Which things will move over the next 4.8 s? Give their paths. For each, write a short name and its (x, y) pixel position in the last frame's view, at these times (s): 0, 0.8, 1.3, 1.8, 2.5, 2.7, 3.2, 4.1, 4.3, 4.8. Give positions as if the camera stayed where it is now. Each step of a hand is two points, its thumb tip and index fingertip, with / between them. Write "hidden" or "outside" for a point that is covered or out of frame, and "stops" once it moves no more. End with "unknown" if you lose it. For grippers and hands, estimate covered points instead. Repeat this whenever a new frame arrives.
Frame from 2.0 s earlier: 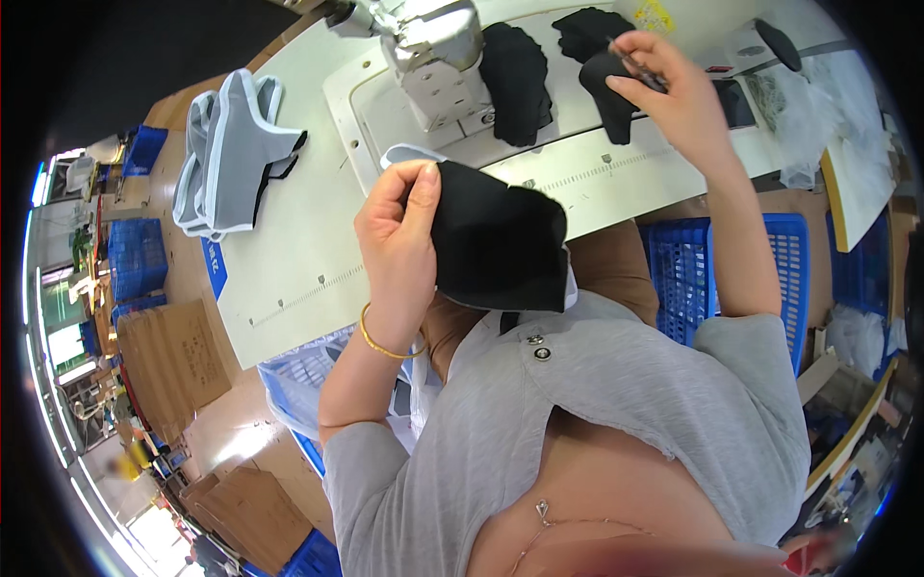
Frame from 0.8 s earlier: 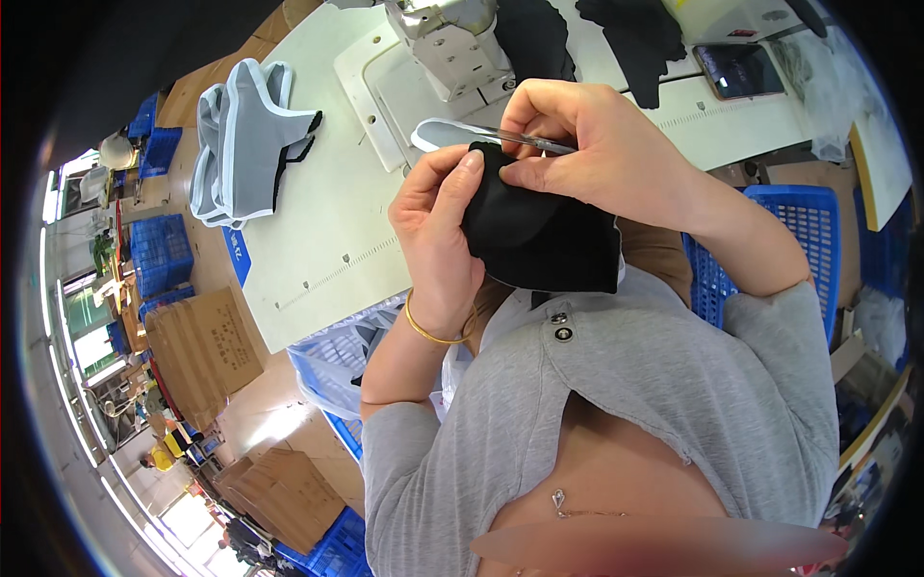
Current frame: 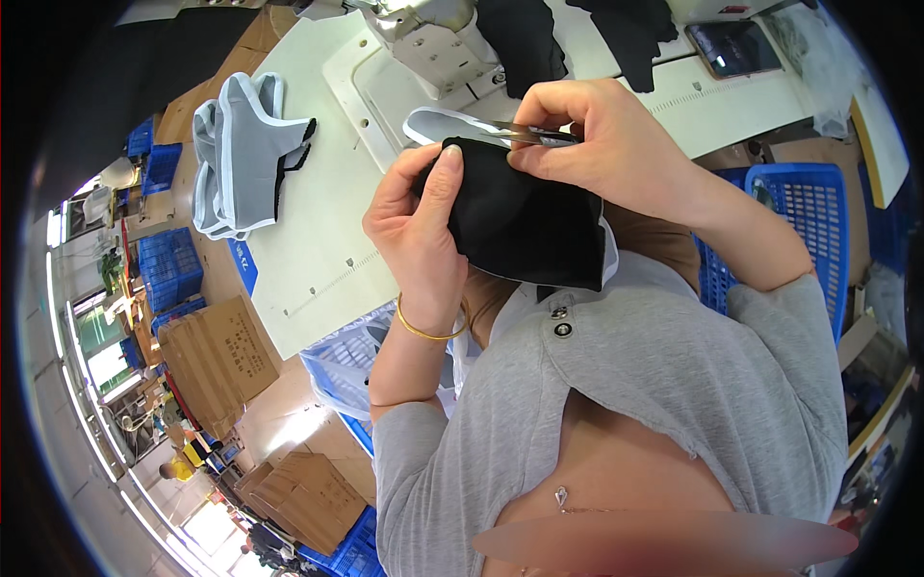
metal thread snips: (534, 136) (461, 20) (458, 21) (462, 25) (512, 67) (498, 73) (480, 19) (480, 22) (471, 49) (591, 97)
grey shoe upper with white trim: (513, 205) (450, 182) (447, 192) (443, 187) (446, 190) (448, 189) (443, 155) (413, 150) (401, 174) (473, 255)
long black fabric piece: (525, 216) (409, 103) (407, 108) (410, 107) (426, 111) (425, 105) (415, 76) (390, 80) (378, 106) (490, 190)
left hand: (453, 156)/(449, 145) (362, 26)/(356, 18) (364, 24)/(356, 6) (330, 70)/(305, 48) (417, 108)/(424, 66) (404, 107)/(409, 64) (396, 74)/(393, 32) (303, 54)/(310, 38) (298, 74)/(293, 50) (438, 169)/(440, 157)
right hand: (521, 153)/(526, 146) (430, 40)/(443, 55) (429, 42)/(441, 59) (433, 41)/(438, 56) (479, 105)/(463, 91) (467, 99)/(452, 87) (451, 50)/(432, 47) (433, 34)/(437, 26) (425, 75)/(419, 20) (559, 99)/(554, 68)

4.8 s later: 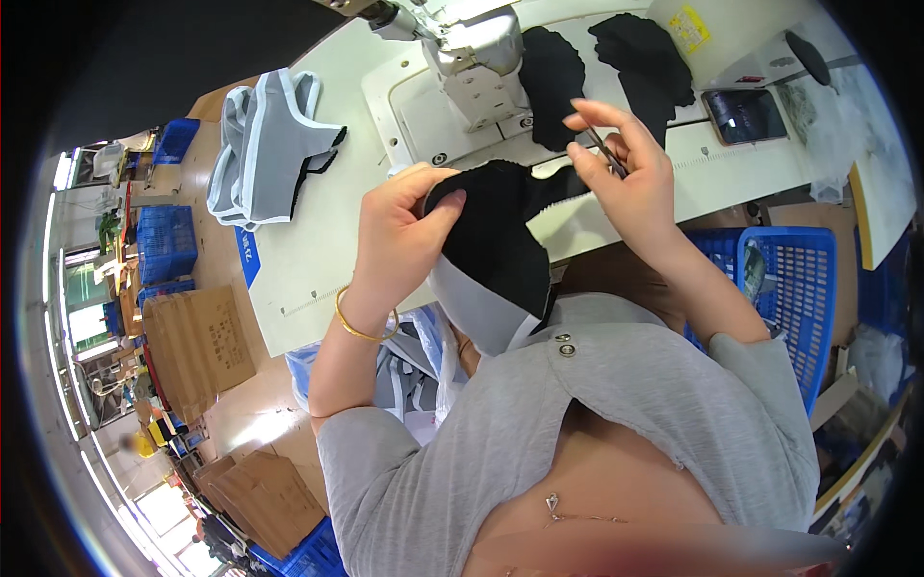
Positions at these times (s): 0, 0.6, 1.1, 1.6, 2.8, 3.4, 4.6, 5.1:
metal thread snips: (605, 150) (548, 185) (581, 69) (537, 170) (562, 134) (532, 115) (492, 75) (511, 76)
grey shoe upper with white trim: (479, 281) (478, 238) (481, 221) (474, 233) (473, 232) (371, 168) (288, 118) (319, 91)
long black fabric piece: (502, 224) (534, 252) (560, 234) (560, 246) (569, 233) (474, 211) (360, 139) hidden
small black fabric piece: (552, 81) (552, 81) (552, 89) (509, 211) (518, 213) (439, 155) (378, 89) (365, 64)
left hand: (458, 197)/(461, 187) (452, 199)/(457, 203) (461, 177)/(460, 186) (457, 182)/(461, 184) (472, 203)/(466, 201) (407, 105)/(404, 98) (195, 26)/(210, 13) (455, 126)/(449, 84)
right hand: (577, 148)/(576, 119) (523, 196)/(530, 200) (567, 80)/(576, 65) (521, 200)/(520, 187) (531, 166)/(543, 165) (490, 139)/(491, 141) (442, 103)/(447, 108) (475, 99)/(459, 98)

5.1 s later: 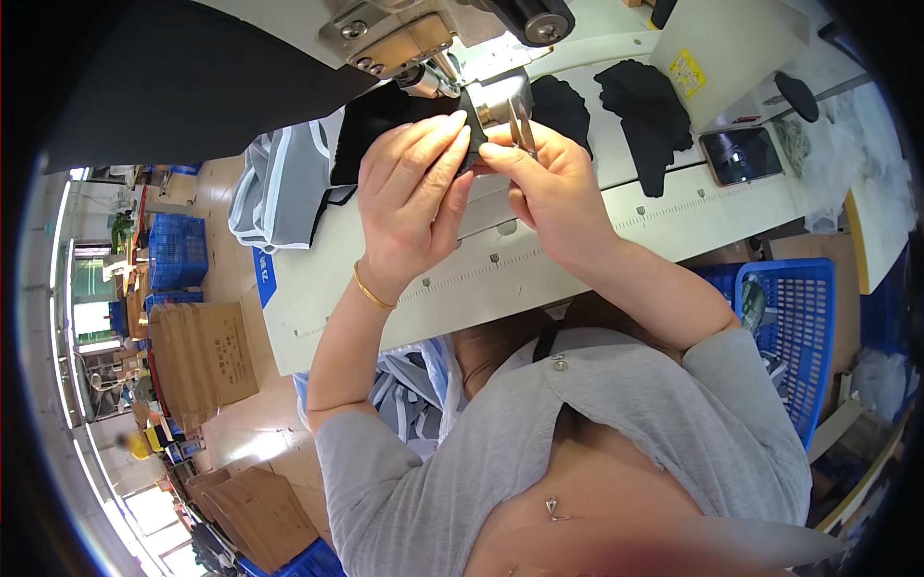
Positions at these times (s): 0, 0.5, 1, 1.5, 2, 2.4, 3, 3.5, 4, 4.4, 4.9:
metal thread snips: (521, 130) (527, 126) (509, 126) (523, 154) (537, 162) (515, 205) (544, 175) (539, 197) (540, 222) (541, 241) (547, 239)
grey shoe upper with white trim: (354, 133) (348, 122) (358, 110) (349, 129) (381, 192) (502, 273) (519, 282) (508, 283) (527, 294) (519, 310) (513, 309)
long black fabric piece: hidden hidden hidden hidden (474, 200) (469, 213) (460, 232) (481, 214) (483, 294) (481, 288) (479, 287)
small black fabric piece: (397, 115) (386, 106) (374, 96) (402, 118) (421, 190) (517, 233) hidden hidden (503, 210) (511, 210) (520, 211)
left hand: (472, 174)/(467, 135) (450, 153)/(465, 123) (441, 129)/(446, 103) (353, 72)/(361, 64) (382, 163)/(365, 153) (461, 226)/(452, 211) (478, 250)/(479, 246) (476, 255)/(479, 239) (477, 237)/(477, 257) (474, 272)/(469, 261) (470, 266)/(466, 252)
right hand: (490, 150)/(475, 148) (499, 155)/(467, 139) (483, 153)/(453, 115) (497, 175)/(461, 169) (494, 176)/(471, 151) (490, 236)/(492, 222) (510, 223)/(487, 164) (499, 246)/(499, 229) (517, 275)/(513, 266) (517, 252)/(506, 238) (516, 263)/(517, 250)

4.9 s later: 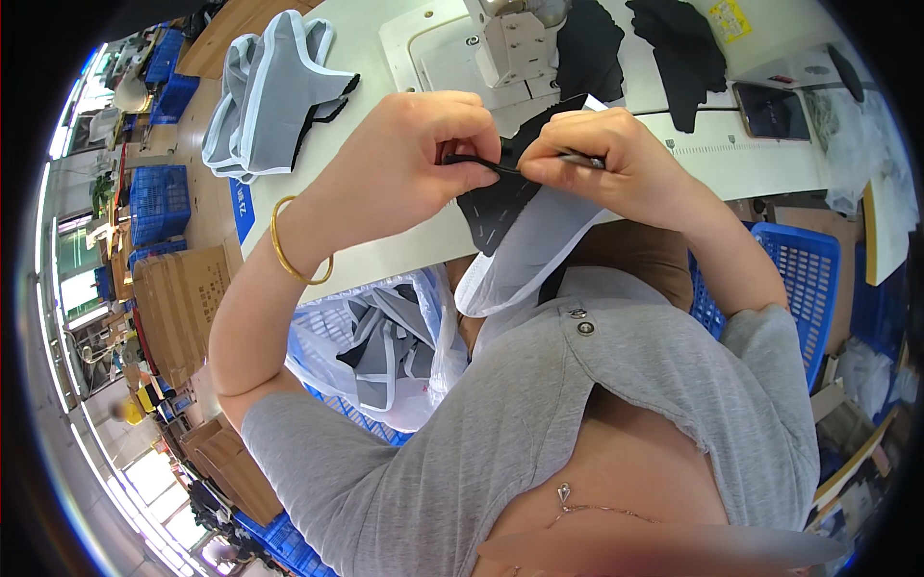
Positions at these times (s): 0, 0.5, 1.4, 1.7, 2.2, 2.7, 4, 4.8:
metal thread snips: (577, 157) (575, 172) (593, 60) (599, 15) (584, 37) (587, 37) (594, 28) (583, 5)
grey shoe upper with white trim: (534, 235) (537, 242) (496, 169) (491, 130) (489, 129) (488, 115) (506, 88) (503, 71)
long black fabric piece: (494, 208) (496, 210) (470, 80) (470, 37) (467, 41) (472, 26) outside hidden
left hand: (485, 181)/(482, 164) (491, 182)/(489, 166) (458, 24)/(461, 13) outside outside (461, 32)/(417, 60) (507, 26)/(507, 13) (483, 27)/(493, 1)
right hand: (538, 183)/(540, 168) (536, 198)/(535, 176) (534, 74)/(539, 76) (538, 24)/(544, 39) (528, 35)/(547, 53) (528, 34)/(535, 48) (544, 26)/(543, 46) (538, 14)/(537, 32)

